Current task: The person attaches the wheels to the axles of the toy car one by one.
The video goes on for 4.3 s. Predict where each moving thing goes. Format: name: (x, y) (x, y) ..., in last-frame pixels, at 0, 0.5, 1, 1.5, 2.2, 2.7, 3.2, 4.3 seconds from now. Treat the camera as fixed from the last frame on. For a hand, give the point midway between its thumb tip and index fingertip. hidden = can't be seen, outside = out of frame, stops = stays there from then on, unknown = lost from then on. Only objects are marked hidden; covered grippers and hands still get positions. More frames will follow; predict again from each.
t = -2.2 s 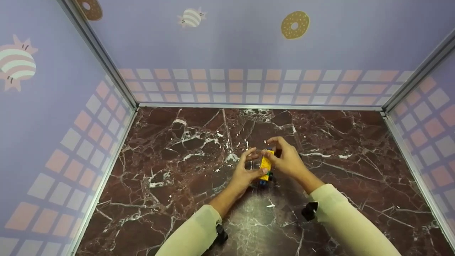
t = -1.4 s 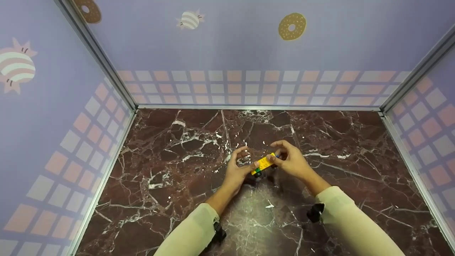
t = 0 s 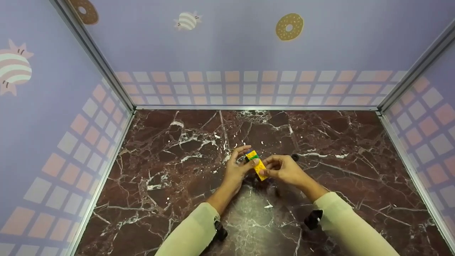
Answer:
small black toy wheel: hidden hidden hidden hidden (285, 158) (286, 160) (287, 159) (276, 154)
right hand: (258, 166) (259, 164) (258, 163) (270, 154) (281, 154) (283, 158) (283, 156) (272, 152)

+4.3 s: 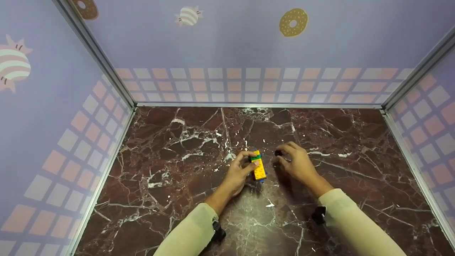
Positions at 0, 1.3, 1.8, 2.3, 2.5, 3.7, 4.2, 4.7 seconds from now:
small black toy wheel: (278, 153) (265, 155) stops
right hand: (274, 151) (263, 153) stops

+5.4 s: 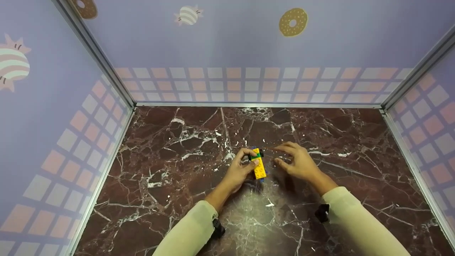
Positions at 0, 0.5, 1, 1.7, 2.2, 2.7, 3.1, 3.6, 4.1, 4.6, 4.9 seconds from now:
right hand: (272, 152) (281, 153) (288, 154) (292, 155) (294, 156) (294, 156) (294, 156) (294, 155) (294, 155) (293, 155) (289, 154)

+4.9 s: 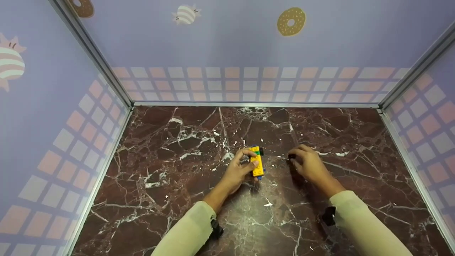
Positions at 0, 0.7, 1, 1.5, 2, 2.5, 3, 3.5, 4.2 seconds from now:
small black toy wheel: (291, 156) (284, 155) (280, 156) (275, 157) (271, 159) (268, 162) (266, 165) stops
right hand: (287, 154) (281, 153) (276, 153) (271, 155) (267, 157) (263, 160) (262, 163) stops

